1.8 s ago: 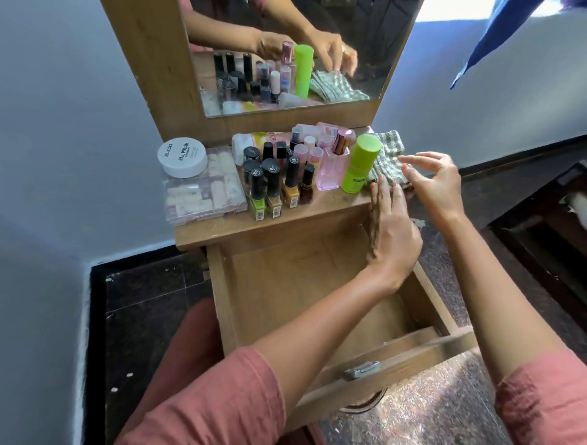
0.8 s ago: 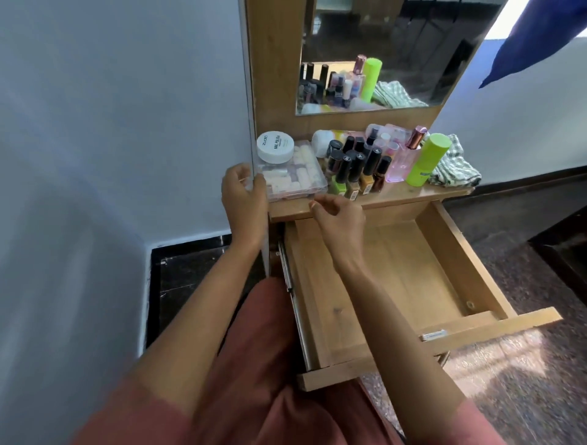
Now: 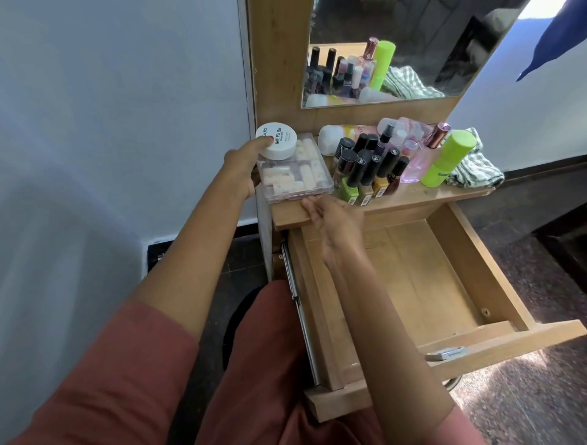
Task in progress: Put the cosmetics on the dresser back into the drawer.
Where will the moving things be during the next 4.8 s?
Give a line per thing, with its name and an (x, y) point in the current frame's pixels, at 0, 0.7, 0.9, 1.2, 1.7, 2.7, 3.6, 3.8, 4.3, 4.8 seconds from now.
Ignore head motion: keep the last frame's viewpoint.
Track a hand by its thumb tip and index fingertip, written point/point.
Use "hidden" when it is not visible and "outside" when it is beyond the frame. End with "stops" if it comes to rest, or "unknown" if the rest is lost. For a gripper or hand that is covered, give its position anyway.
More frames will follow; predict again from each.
clear plastic box of false nails: (295, 171) (287, 179) (286, 186) (288, 201) (328, 268) (371, 280) (366, 277) (366, 275) (373, 275) (356, 273)
round white nail polish remover jar: (276, 139) (265, 149) (264, 156) (265, 168) (307, 228) (353, 250) (348, 250) (348, 250) (349, 248) (326, 250)
left hand: (273, 141)/(260, 150) (263, 152)/(254, 157) (262, 157)/(253, 163) (264, 171)/(254, 176) (303, 229)/(294, 233) (347, 254)/(341, 250) (346, 264)/(333, 258) (359, 280)/(334, 254) (360, 305)/(358, 249) (338, 285)/(344, 246)
right hand: (312, 198)/(310, 195) (319, 190)/(317, 195) (319, 195)/(318, 198) (324, 214)/(322, 215) (371, 281)/(368, 284) (400, 294)/(401, 292) (392, 294)/(396, 293) (389, 288)/(395, 289) (381, 270)/(386, 266) (355, 270)/(363, 265)

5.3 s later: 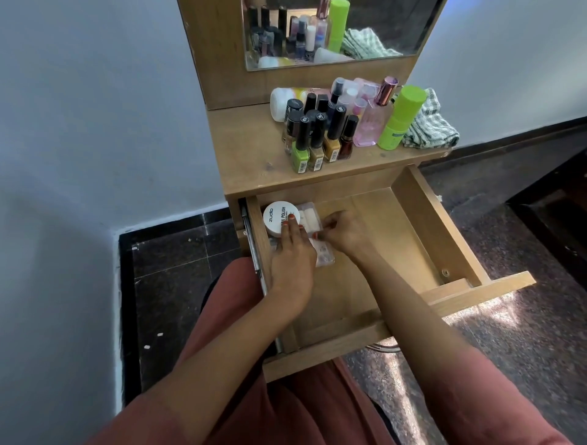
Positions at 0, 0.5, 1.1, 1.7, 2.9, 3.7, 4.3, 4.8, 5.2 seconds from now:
clear plastic box of false nails: (312, 235) (304, 248) (303, 228) (304, 228) (316, 247) stops
green nail polish bottle: (301, 151) (301, 151) (301, 151) (301, 151) (304, 159) (334, 195) hidden hidden hidden
beige nail polish bottle: (316, 150) (316, 150) (316, 150) (316, 150) (317, 154) (349, 192) (346, 203) stops
left hand: (292, 257)/(291, 225) (280, 271)/(289, 254) (301, 268)/(310, 248) (306, 257)/(317, 240) (309, 121)/(312, 105) (343, 172)/(346, 158) (339, 195)/(341, 187) (327, 206)/(333, 201) (342, 183)/(342, 183)
right hand: (314, 235)/(323, 234) (306, 223)/(291, 215) (322, 224)/(325, 218) (318, 227)/(319, 221) (322, 124)/(314, 108) (360, 171)/(350, 159) (361, 193)/(348, 180) (354, 195)/(341, 184) (366, 177)/(360, 173)

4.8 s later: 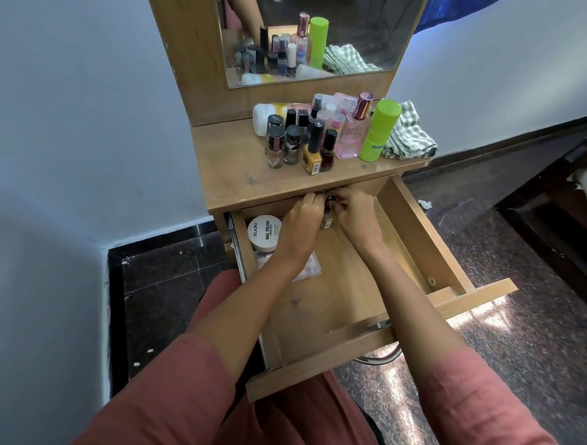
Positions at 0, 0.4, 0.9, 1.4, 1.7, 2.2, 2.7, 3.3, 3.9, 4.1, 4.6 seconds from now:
yellow nail polish bottle: (313, 154) (313, 154) (321, 163) (329, 172) (351, 199) (345, 214) hidden hidden (341, 211) stops
dark red nail polish bottle: (327, 152) (327, 152) (327, 151) (339, 164) (362, 188) (356, 207) (353, 208) stops
pink perfume bottle: (353, 130) (353, 130) (353, 130) (353, 130) (353, 130) (353, 130) (353, 130) (353, 130) (353, 130) (366, 124) (373, 125)
left hand: (312, 217)/(318, 212) (324, 195)/(324, 195) (317, 131)/(325, 117) (334, 141)/(340, 130) (356, 169)/(359, 163) (348, 202)/(345, 195) (335, 229)/(337, 228) (334, 201)/(342, 210) (371, 113)/(351, 96) (373, 116)/(349, 104) (380, 116)/(361, 115)
right hand: (338, 206)/(326, 195) (348, 188)/(342, 184) (335, 145)/(329, 127) (343, 152)/(337, 137) (365, 179)/(360, 165) (367, 201)/(357, 189) (363, 206)/(353, 205) (368, 201)/(360, 193) (370, 133)/(393, 104) (372, 131)/(387, 108) (375, 138)/(388, 113)

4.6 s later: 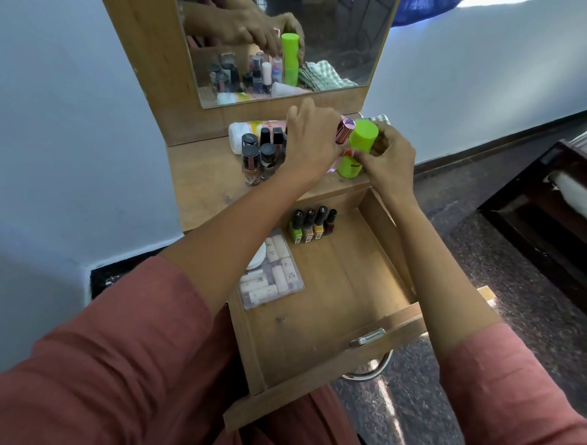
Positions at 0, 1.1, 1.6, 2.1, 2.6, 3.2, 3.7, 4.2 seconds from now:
pink perfume bottle: (339, 143) (363, 218) (360, 209) (355, 208) (351, 206) (345, 211) stops
lime green deodorant bottle: (358, 149) (381, 215) (374, 213) (368, 207) stops
left hand: (352, 131)/(334, 130) (370, 213)/(357, 215) (360, 204)/(353, 197) (353, 206)/(346, 199) (337, 214)/(339, 191) (339, 215)/(341, 190) (325, 184)/(336, 174) (288, 128)/(293, 121)
right hand: (349, 152)/(360, 127) (375, 217)/(386, 196) (376, 218)/(376, 195) (372, 214)/(372, 196) (380, 211)/(373, 188) (375, 216)/(377, 185) (357, 182)/(357, 168) (310, 141)/(309, 128)

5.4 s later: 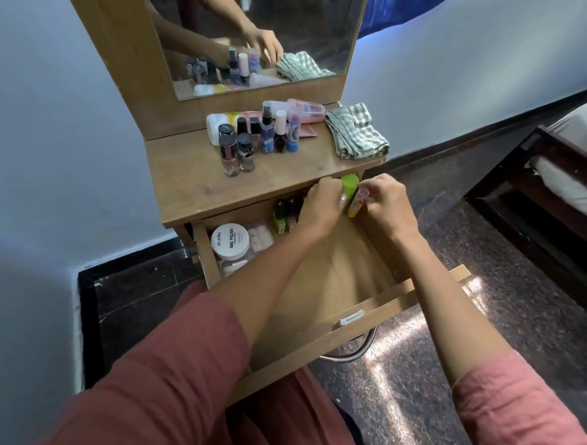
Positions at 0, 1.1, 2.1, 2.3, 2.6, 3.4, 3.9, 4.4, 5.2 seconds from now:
lip balm with blue base: (293, 131) (293, 131) (295, 133) (295, 133) (309, 138) (338, 200) (341, 211) (339, 211) hidden
left hand: (342, 197)/(337, 201) (349, 194)/(349, 192) (283, 101)/(280, 104) (282, 98)/(282, 108) (304, 106)/(303, 104) (324, 193)/(326, 194) (331, 202)/(327, 201) (333, 202)/(330, 200) (249, 149)/(248, 125)
right hand: (368, 200)/(357, 191) (364, 200)/(359, 192) (301, 127)/(296, 105) (303, 122)/(296, 114) (314, 128)/(311, 115) (351, 194)/(339, 190) (349, 205)/(342, 202) (347, 205)/(342, 202) (266, 156)/(264, 140)

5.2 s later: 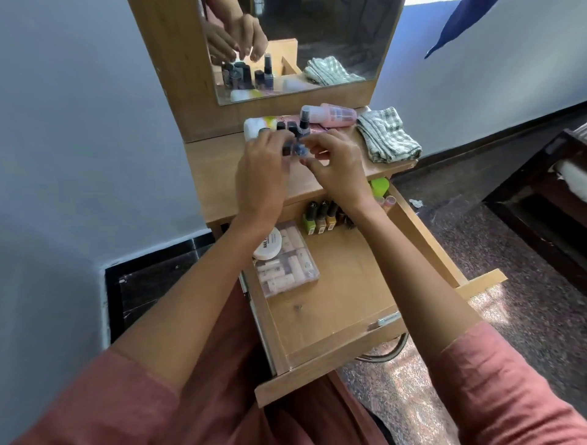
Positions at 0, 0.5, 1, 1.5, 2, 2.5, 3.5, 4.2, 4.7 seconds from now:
rose glitter nail polish bottle: (268, 156) (270, 156) (302, 173) (335, 213) (340, 224) (341, 223) (332, 228) stops
grey glitter nail polish bottle: (283, 156) (283, 157) (316, 171) (347, 210) (350, 219) (351, 220) (344, 223) stops
clear nail polish with patterned cap: (266, 139) (266, 139) (266, 139) (266, 139) (266, 139) (266, 139) (266, 139) (267, 146) (299, 180)
black nail polish with white label: (281, 127) (281, 127) (281, 127) (281, 127) (281, 127) (281, 127) (281, 127) (281, 153) (314, 189)
left hand: (290, 152)/(289, 129) (274, 158)/(270, 133) (307, 169)/(305, 151) (340, 215)/(335, 201) (341, 224)/(337, 215) (336, 224)/(336, 212) (264, 141)/(256, 112) (275, 147)/(266, 132) (307, 182)/(300, 164)
right hand: (304, 159)/(303, 143) (285, 158)/(282, 141) (317, 168)/(313, 146) (353, 209)/(345, 192) (355, 223)/(345, 210) (358, 227)/(347, 215) (290, 139)/(279, 114) (297, 144)/(278, 137) (319, 171)/(309, 159)

